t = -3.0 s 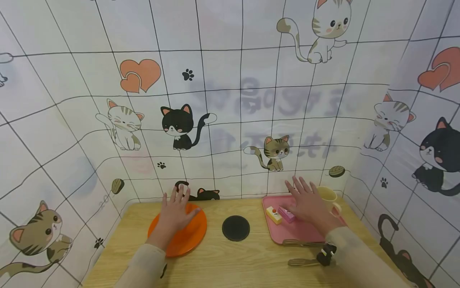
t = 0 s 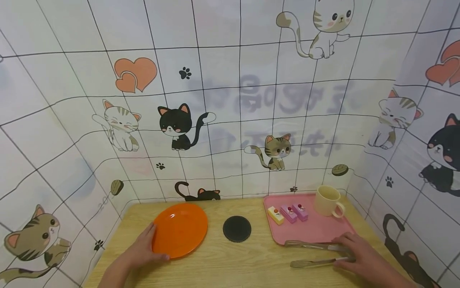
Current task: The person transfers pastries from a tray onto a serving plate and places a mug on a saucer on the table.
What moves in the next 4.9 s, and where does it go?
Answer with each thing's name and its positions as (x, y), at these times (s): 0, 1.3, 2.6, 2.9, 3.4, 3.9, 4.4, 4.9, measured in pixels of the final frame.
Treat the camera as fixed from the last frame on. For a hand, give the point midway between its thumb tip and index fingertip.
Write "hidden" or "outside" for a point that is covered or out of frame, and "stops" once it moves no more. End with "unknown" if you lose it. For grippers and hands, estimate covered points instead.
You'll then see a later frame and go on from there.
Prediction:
metal tongs with white grips: (323, 254) (323, 253) (312, 237) (307, 230) (302, 226) (299, 226) stops
right hand: (333, 256) (337, 257) (326, 248) (321, 243) (317, 241) stops

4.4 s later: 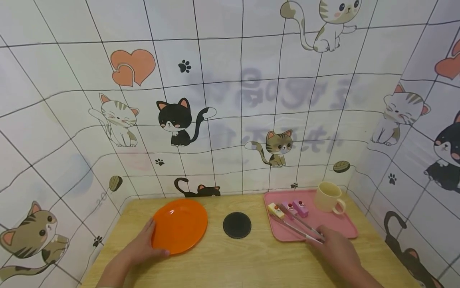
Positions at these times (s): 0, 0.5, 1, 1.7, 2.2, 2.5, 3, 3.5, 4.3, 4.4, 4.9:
metal tongs with white grips: (300, 225) (300, 226) (300, 225) (292, 221) (274, 218) (263, 215) (249, 213) (240, 211) (224, 211) (223, 211) (219, 209)
yellow cake slice with cherry: (275, 210) (276, 210) (275, 208) (266, 204) (250, 203) (239, 202) (224, 206) (215, 205) (199, 209) (198, 209) (195, 210)
right hand: (314, 240) (317, 240) (317, 241) (306, 235) (289, 231) (280, 228) (267, 224) (259, 220) (243, 216) (242, 216) (238, 213)

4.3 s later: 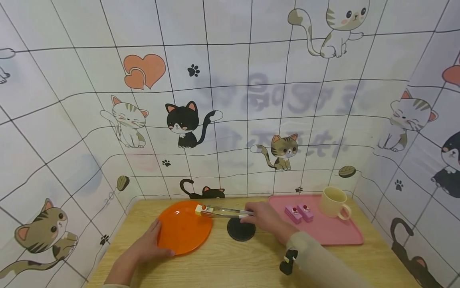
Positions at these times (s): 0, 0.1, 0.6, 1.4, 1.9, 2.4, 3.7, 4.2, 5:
metal tongs with white grips: (229, 213) (228, 213) (223, 211) (213, 210) (209, 210) (208, 210) (213, 209) (223, 208) (258, 214)
yellow cake slice with cherry: (204, 210) (203, 210) (200, 211) (190, 211) (186, 211) stops
right hand: (248, 218) (247, 218) (243, 216) (232, 214) (226, 214) (225, 214) (231, 213) (241, 215) (274, 223)

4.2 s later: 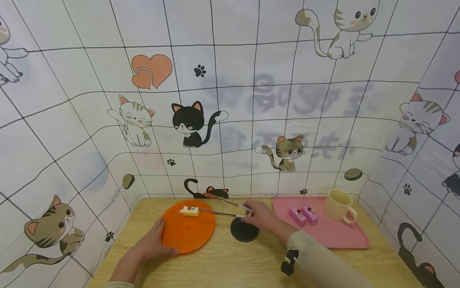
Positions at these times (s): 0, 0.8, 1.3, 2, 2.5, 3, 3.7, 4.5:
metal tongs with white grips: (226, 208) (262, 216) (287, 217) (308, 219) (317, 223) (319, 227) (321, 231) (322, 233)
right hand: (245, 215) (278, 224) (300, 224) (322, 232) (332, 238) (334, 242) (336, 248) (337, 249)

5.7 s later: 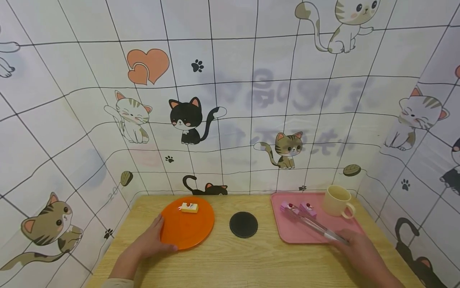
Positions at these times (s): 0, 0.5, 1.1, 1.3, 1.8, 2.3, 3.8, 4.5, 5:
metal tongs with white grips: (316, 226) (306, 223) (289, 221) (285, 221) (272, 220) (258, 219) (223, 216) (211, 218) (205, 218)
pink cake slice with cherry: (290, 209) (279, 208) (262, 210) (257, 209) (245, 210) (231, 212) (197, 212) (186, 214) (181, 215)
right hand: (334, 242) (324, 238) (307, 232) (302, 231) (289, 230) (275, 229) (239, 223) (227, 224) (221, 224)

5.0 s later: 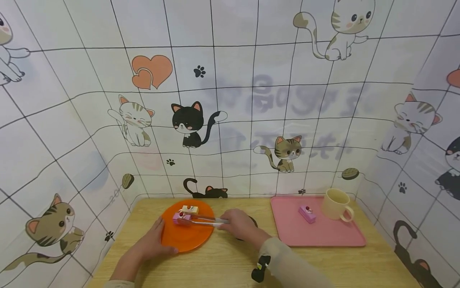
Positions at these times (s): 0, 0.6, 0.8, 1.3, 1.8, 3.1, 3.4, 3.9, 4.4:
metal tongs with white grips: (206, 221) (202, 221) (201, 222) (201, 222) (202, 222) (215, 220) (222, 223) (241, 221) (263, 219)
right hand: (221, 226) (217, 227) (216, 227) (217, 230) (217, 229) (231, 229) (238, 230) (256, 229) (277, 227)

